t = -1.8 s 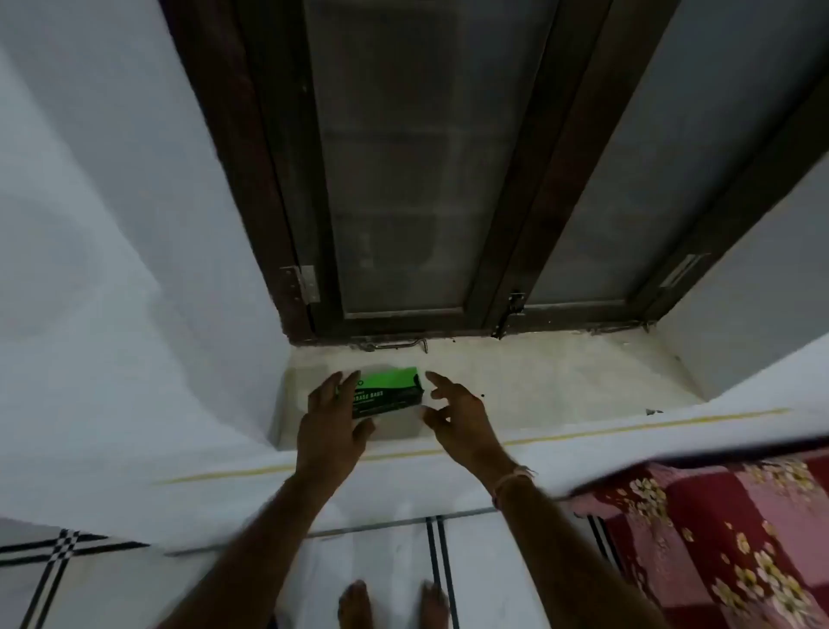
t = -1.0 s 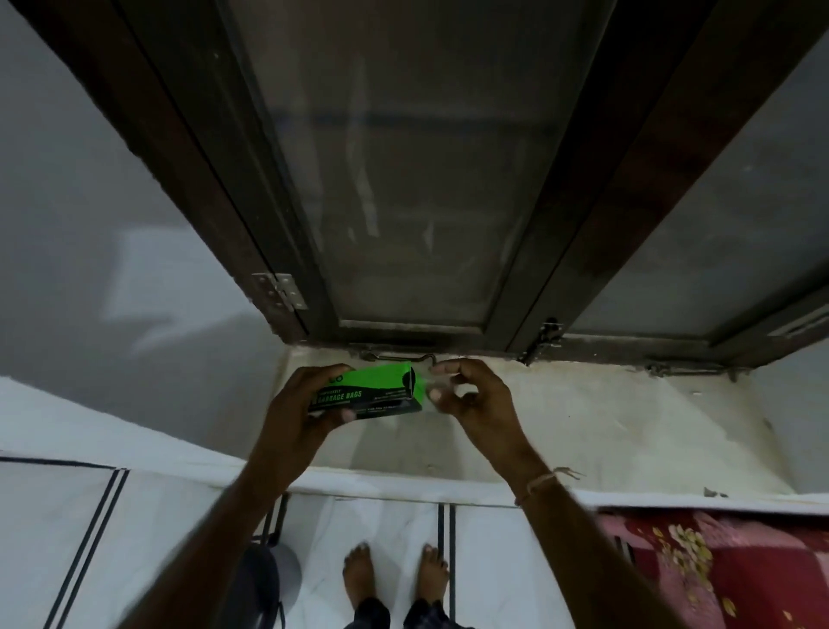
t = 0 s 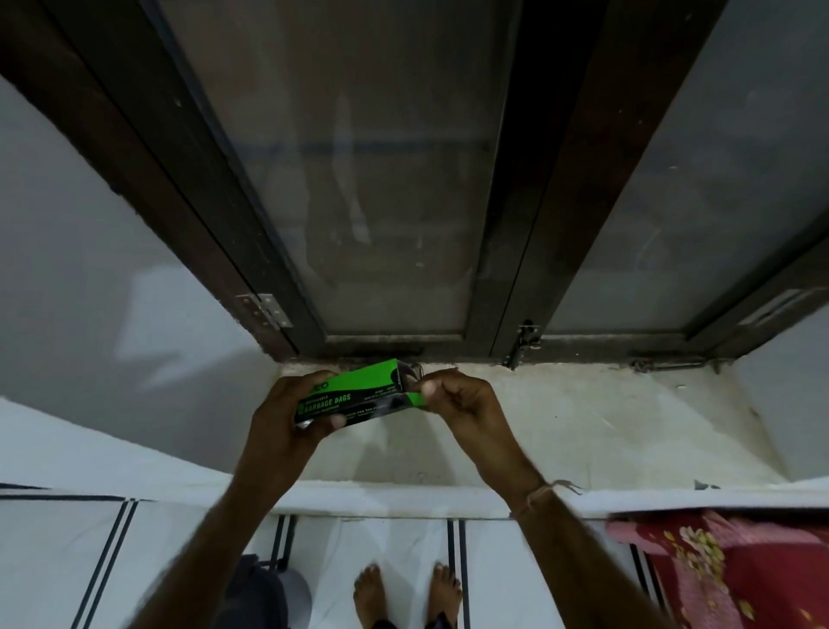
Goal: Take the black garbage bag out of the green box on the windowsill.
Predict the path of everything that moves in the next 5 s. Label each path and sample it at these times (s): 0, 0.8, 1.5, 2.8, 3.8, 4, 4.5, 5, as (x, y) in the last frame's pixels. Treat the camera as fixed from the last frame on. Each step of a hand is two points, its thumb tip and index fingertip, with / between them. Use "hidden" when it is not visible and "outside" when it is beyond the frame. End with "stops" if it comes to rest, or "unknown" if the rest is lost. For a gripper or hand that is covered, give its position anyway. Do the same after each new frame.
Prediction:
green garbage bag box: (354, 394) (359, 383) (351, 393) (324, 413) stops
roll of black garbage bags: hidden hidden (410, 406) (381, 454) (379, 468) (378, 469) (373, 468) (363, 473)
left hand: (337, 421)/(330, 378) (341, 400)/(348, 348) (333, 413)/(339, 366) (369, 408)/(388, 399) (361, 419)/(398, 413) (367, 419)/(405, 417) (360, 422)/(400, 417) (347, 430)/(389, 418)
right hand: (425, 385)/(415, 385) (405, 414)/(414, 362) (422, 407)/(414, 399) (426, 402)/(411, 397) (416, 401)/(414, 427) (431, 405)/(411, 412) (430, 409)/(412, 415) (422, 415)/(411, 422)

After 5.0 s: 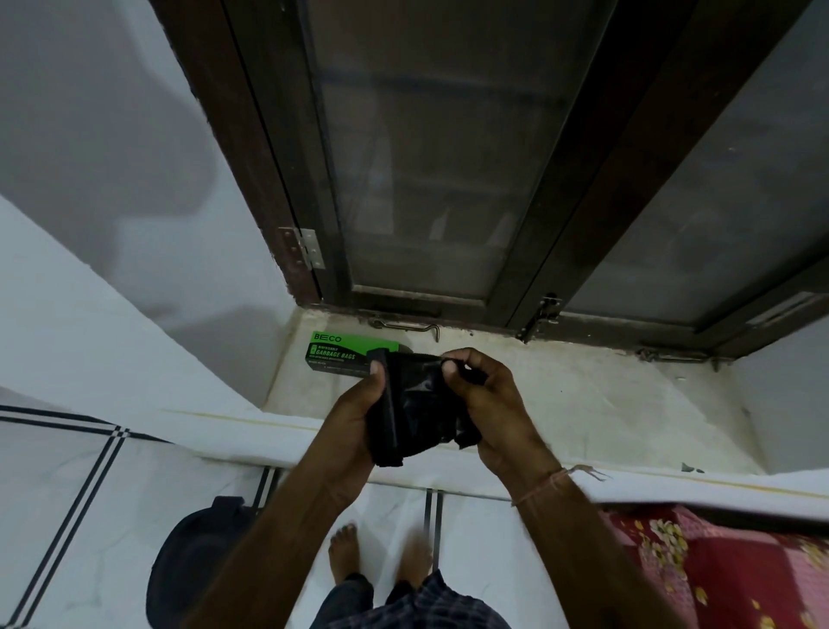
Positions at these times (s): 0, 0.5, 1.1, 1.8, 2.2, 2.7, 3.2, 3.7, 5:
roll of black garbage bags: (386, 409) (391, 419) (394, 419) (398, 410) (388, 411) (401, 417) (405, 425) (398, 417) (351, 406)
left hand: (376, 366)/(414, 363) (374, 368)/(417, 369) (374, 369)/(414, 367) (379, 369)/(419, 368) (368, 365)/(411, 361) (386, 373)/(418, 369) (391, 374)/(421, 373) (374, 367)/(403, 368) (328, 354)/(350, 365)
right hand: (446, 363)/(436, 367) (434, 364)/(428, 382) (418, 367)/(405, 378) (428, 359)/(407, 371) (433, 369)/(422, 376) (420, 373)/(410, 380) (421, 376)/(420, 380) (426, 365)/(426, 378) (433, 389)/(435, 413)

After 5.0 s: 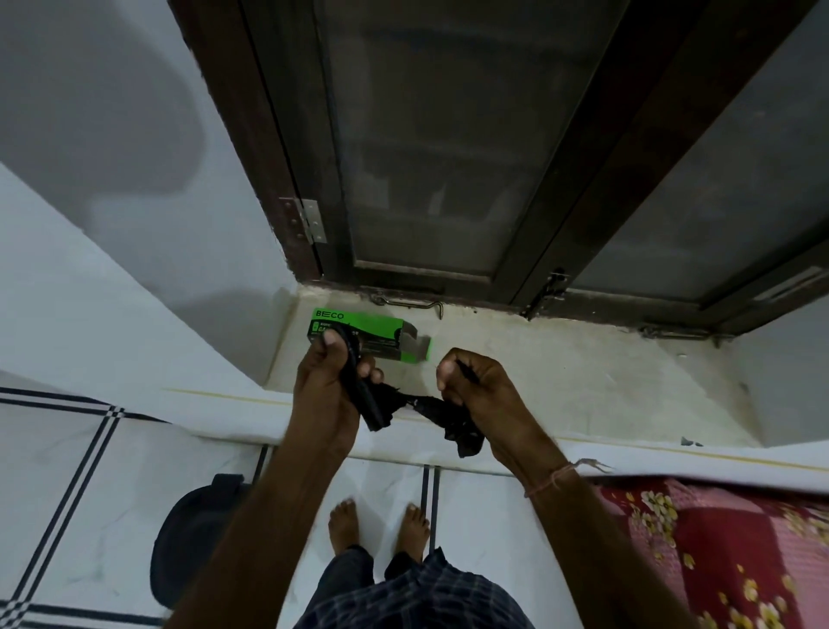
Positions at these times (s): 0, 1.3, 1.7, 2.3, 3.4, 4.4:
green garbage bag box: (356, 333) (366, 333) (384, 337) (381, 334) (386, 343) (385, 351)
roll of black garbage bags: (359, 383) (442, 354) (439, 338) hidden hidden hidden
black garbage bag: (452, 420) (472, 410) (451, 392) (451, 395) (449, 406) (453, 403)
left hand: (335, 331)/(357, 342) (350, 350)/(353, 311) (373, 356)/(370, 317) (369, 358)/(359, 317) (366, 369)/(362, 326) (364, 374)/(366, 331)
right hand: (441, 366)/(444, 389) (469, 358)/(464, 352) (451, 344)/(455, 339) (441, 351)/(446, 325) (437, 356)/(475, 326) (438, 358)/(437, 333)

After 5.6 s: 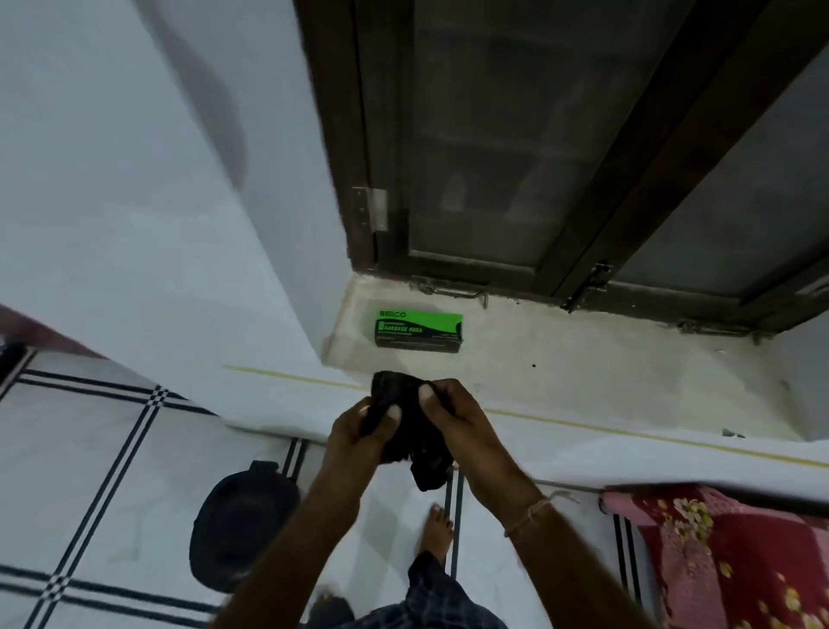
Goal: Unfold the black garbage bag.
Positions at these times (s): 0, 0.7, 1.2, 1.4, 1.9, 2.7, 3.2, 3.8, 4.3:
black garbage bag: (412, 425) outside outside outside outside outside outside outside outside
left hand: (398, 409)/(406, 410) outside outside outside outside outside outside outside outside
right hand: (420, 388)/(420, 405) outside outside outside outside outside outside outside outside

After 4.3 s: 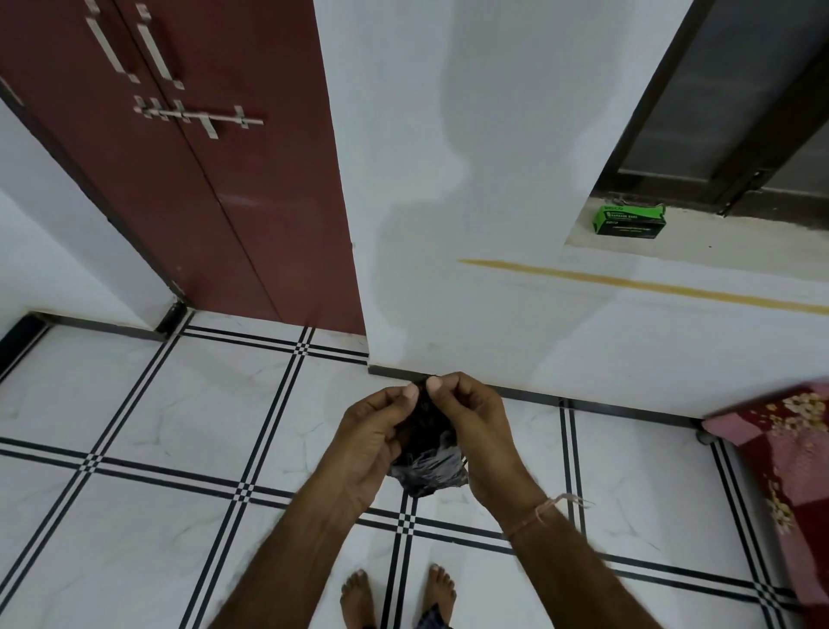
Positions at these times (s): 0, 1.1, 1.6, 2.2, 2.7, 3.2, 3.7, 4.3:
black garbage bag: (425, 445) (455, 420) (425, 412) (432, 387) (387, 414) (400, 416) (406, 448) (398, 430)
left hand: (416, 390)/(429, 389) (433, 399)/(445, 395) (420, 367)/(439, 378) (356, 375)/(381, 381) (302, 389)/(320, 381) (331, 376)/(359, 378) (319, 412)/(329, 418) (318, 407)/(342, 410)
right hand: (432, 383)/(424, 397) (467, 312)/(462, 342) (426, 387)/(429, 389) (489, 376)/(471, 378) (474, 393)/(466, 413) (484, 353)/(474, 368) (493, 404)/(494, 404) (469, 404)/(471, 389)

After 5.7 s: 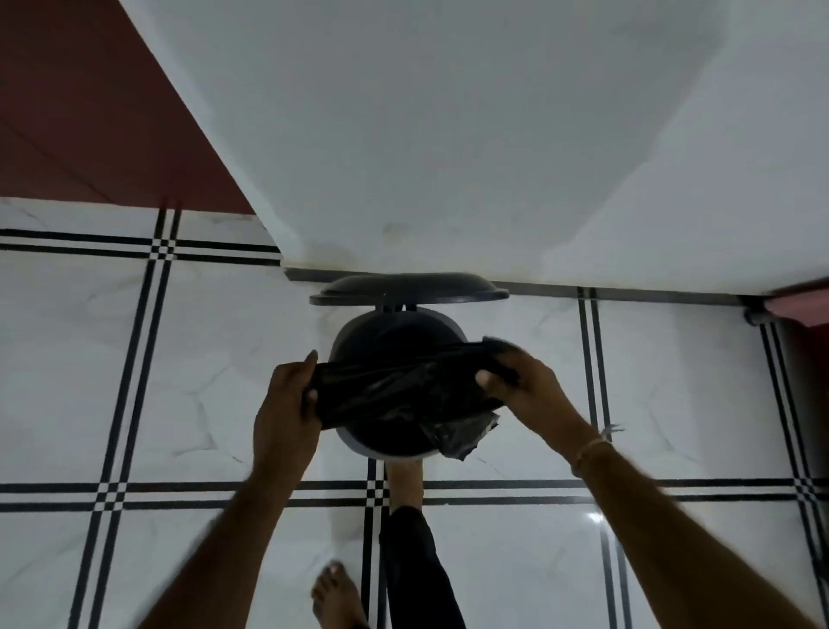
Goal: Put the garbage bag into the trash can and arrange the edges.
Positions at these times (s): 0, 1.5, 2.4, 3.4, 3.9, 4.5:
black garbage bag: (408, 393) (406, 419) (400, 346) (401, 377) stops
left hand: (309, 394)/(310, 354) (319, 369)/(325, 375) (328, 326)/(337, 309) (325, 412)/(340, 418) (330, 418)/(339, 427) (329, 432)/(343, 431)
right hand: (472, 378)/(474, 356) (493, 365)/(480, 363) (468, 312)/(460, 299) (474, 405)/(475, 413) (476, 421)/(469, 425) (467, 440)/(443, 441)

